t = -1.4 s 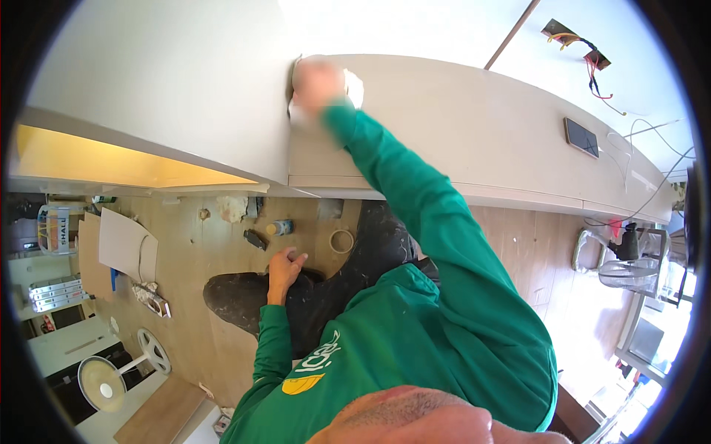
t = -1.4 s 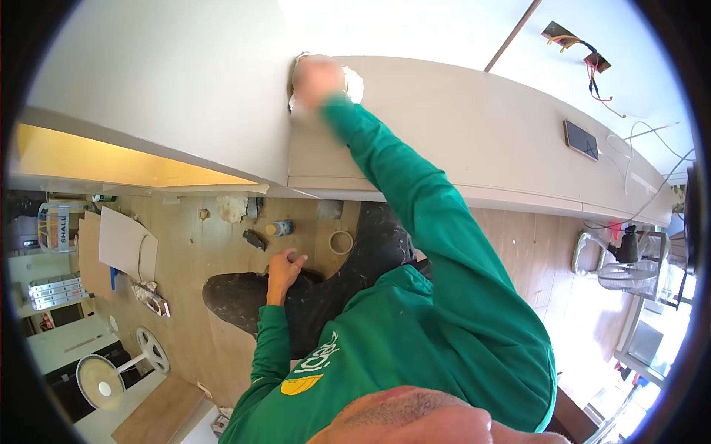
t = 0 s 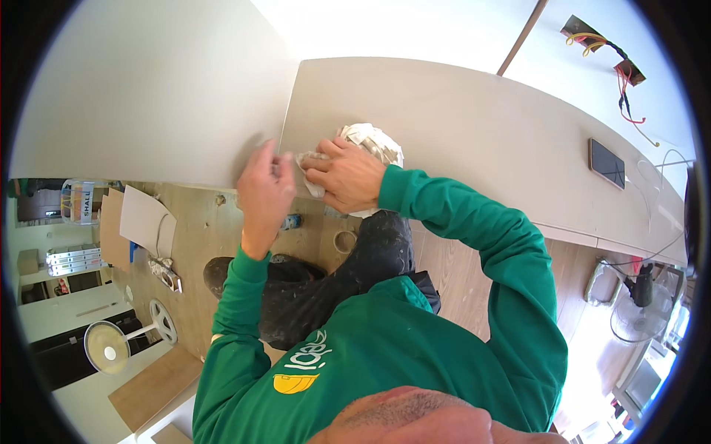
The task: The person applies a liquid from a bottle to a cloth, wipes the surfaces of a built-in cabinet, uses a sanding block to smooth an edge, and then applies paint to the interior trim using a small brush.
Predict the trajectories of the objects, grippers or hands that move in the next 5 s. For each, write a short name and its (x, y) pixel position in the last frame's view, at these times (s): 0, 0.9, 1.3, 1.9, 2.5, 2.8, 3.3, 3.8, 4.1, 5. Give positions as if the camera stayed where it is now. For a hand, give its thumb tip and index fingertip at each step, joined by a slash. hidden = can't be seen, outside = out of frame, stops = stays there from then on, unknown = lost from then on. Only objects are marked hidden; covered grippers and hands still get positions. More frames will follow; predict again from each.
crumpled white wiping cloth: (361, 159) (363, 163) (364, 162) (362, 163) (312, 101) (320, 93) (313, 90) (335, 144) (345, 84) (334, 99)
left hand: (288, 154)/(279, 142) (312, 79)/(296, 72) (313, 83)/(293, 72) (306, 111)/(291, 103) (286, 273)/(278, 263) (295, 273)/(290, 264) (293, 272)/(287, 264) (296, 268)/(290, 257) (295, 271)/(289, 263) (290, 257)/(281, 245)
right hand: (325, 193)/(315, 177) (330, 200)/(322, 181) (331, 200)/(322, 182) (332, 199)/(317, 180) (289, 80)/(300, 71) (297, 69)/(306, 61) (294, 61)/(301, 54) (296, 128)/(296, 113) (311, 82)/(309, 66) (302, 93)/(302, 71)

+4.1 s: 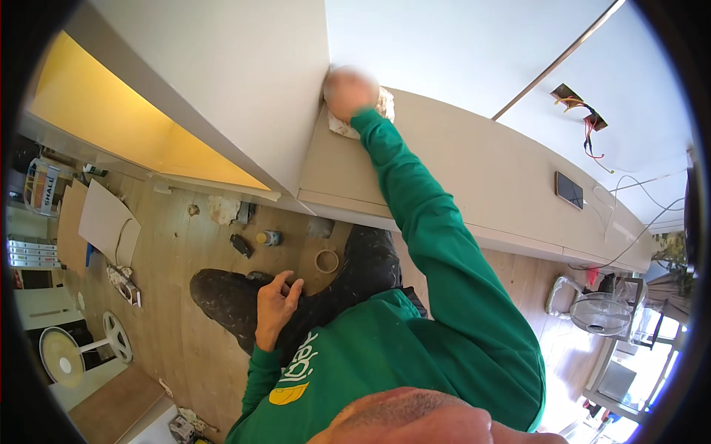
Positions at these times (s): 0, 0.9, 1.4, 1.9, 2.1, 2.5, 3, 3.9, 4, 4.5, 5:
crumpled white wiping cloth: (362, 109) (349, 121) (353, 138) (353, 177) (379, 156) (422, 148) (414, 147) stops
left hand: (300, 283)/(293, 275) (299, 267)/(287, 256) (308, 271)/(296, 259) (306, 268)/(293, 252) (281, 244)/(262, 218) outside unknown
right hand: (332, 101)/(332, 86) (321, 110)/(325, 90) (320, 138)/(319, 117) (318, 181)/(311, 156) (345, 162)/(338, 139) (390, 147)/(390, 129) stops

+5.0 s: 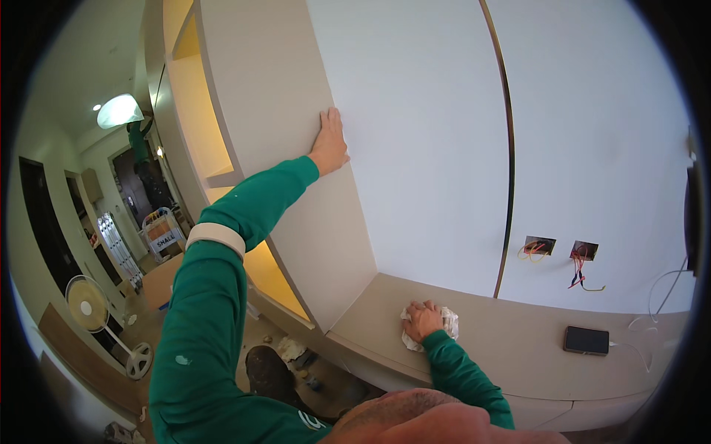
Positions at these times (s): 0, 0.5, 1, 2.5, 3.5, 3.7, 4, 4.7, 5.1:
left hand: (344, 157)/(333, 131) (334, 120)/(320, 89) (323, 68)/(310, 36) (340, 149)/(336, 114) (356, 183)/(357, 139) (361, 210)/(362, 167) (371, 230)/(363, 188) (379, 95)/(334, 92) (396, 201)/(359, 194)

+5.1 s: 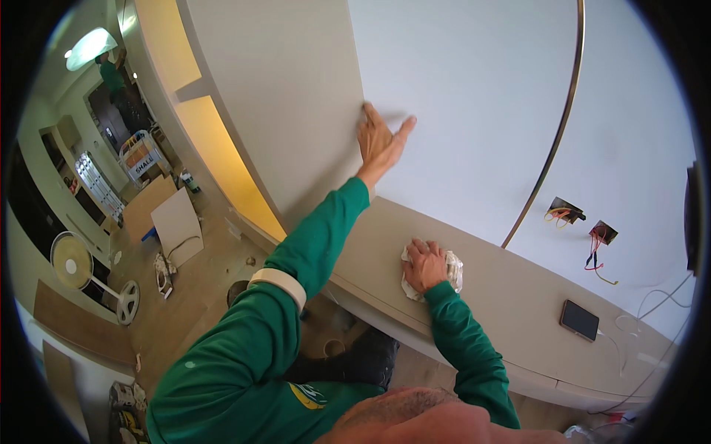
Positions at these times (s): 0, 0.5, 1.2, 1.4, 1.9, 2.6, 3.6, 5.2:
crumpled white wiping cloth: (433, 271) (442, 269) (400, 233) (405, 235) (419, 235) (424, 201) (443, 208) (381, 254)
left hand: (414, 120)/(367, 106) (285, 293)/(284, 277) (241, 301)/(237, 296) (238, 302)/(234, 298) (231, 305)/(228, 303) (232, 302)/(230, 300) (232, 302)/(229, 301) (239, 301)/(236, 299)
right hand: (408, 264)/(411, 249) (416, 261)/(422, 242) (377, 221)/(385, 208) (383, 220)/(389, 208) (400, 218)/(405, 211) (397, 208)/(402, 208) (413, 214)/(415, 209) (367, 227)/(373, 222)

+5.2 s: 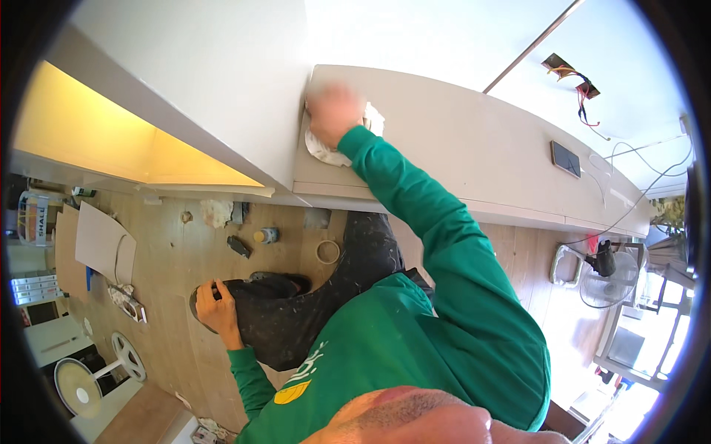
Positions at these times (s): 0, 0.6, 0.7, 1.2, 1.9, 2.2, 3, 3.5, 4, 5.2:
crumpled white wiping cloth: (343, 131) (351, 90) (358, 92) (367, 206) (356, 152) (348, 260) (379, 260) (380, 264) (344, 251) (228, 252)
left hand: (217, 283)/(213, 283) (219, 284)/(215, 284) (219, 285)/(216, 285) (220, 287)/(215, 287) (222, 282)/(216, 283) (221, 283)/(215, 284) (294, 194)/(301, 196) (284, 187)/(294, 189) (299, 252)/(315, 245) (216, 253)/(222, 251)
right hand: (313, 107)/(315, 98) (322, 90)/(321, 84) (324, 86)/(322, 83) (326, 191)/(313, 182) (320, 132)/(314, 127) (311, 241)/(303, 237) (353, 238)/(347, 229) (354, 242)/(348, 233) (319, 237)/(321, 215) (255, 253)/(265, 248)

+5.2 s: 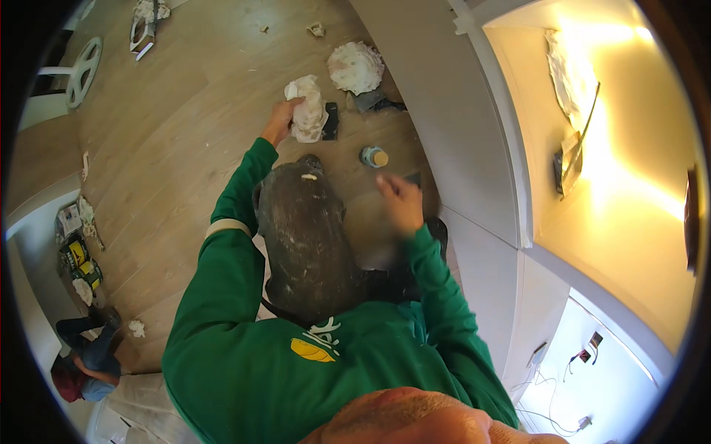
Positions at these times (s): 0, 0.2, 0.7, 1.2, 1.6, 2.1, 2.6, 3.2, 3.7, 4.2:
crumpled white wiping cloth: (307, 109) (304, 99) (289, 107) (343, 70) stops
gray sandpaper sheet: (369, 101) (369, 101) (374, 103) (356, 123) (394, 225) (408, 215) (390, 204) (387, 209) (387, 208) (390, 214)
gray sandpaper sheet: (413, 180) (413, 180) (413, 180) (413, 180) (413, 180) (413, 180) (413, 180) (413, 180) (413, 180) (400, 191)
left hand: (301, 98)/(304, 101) (289, 83)/(301, 86) (280, 99)/(289, 100) (324, 96)/(321, 92) (346, 114)/(344, 112) (309, 140)/(309, 138) (238, 224)/(251, 220) (300, 270)/(254, 220) (306, 265)/(263, 212) (311, 265)/(266, 212)
right hand: (376, 180)/(378, 180) (369, 124)/(373, 128) (373, 105)/(374, 107) (372, 136)/(371, 134) (408, 239)/(406, 233) (416, 203)/(418, 206) (390, 196)/(415, 193) (394, 197)/(423, 188) (394, 197)/(416, 185) (394, 199)/(413, 185)

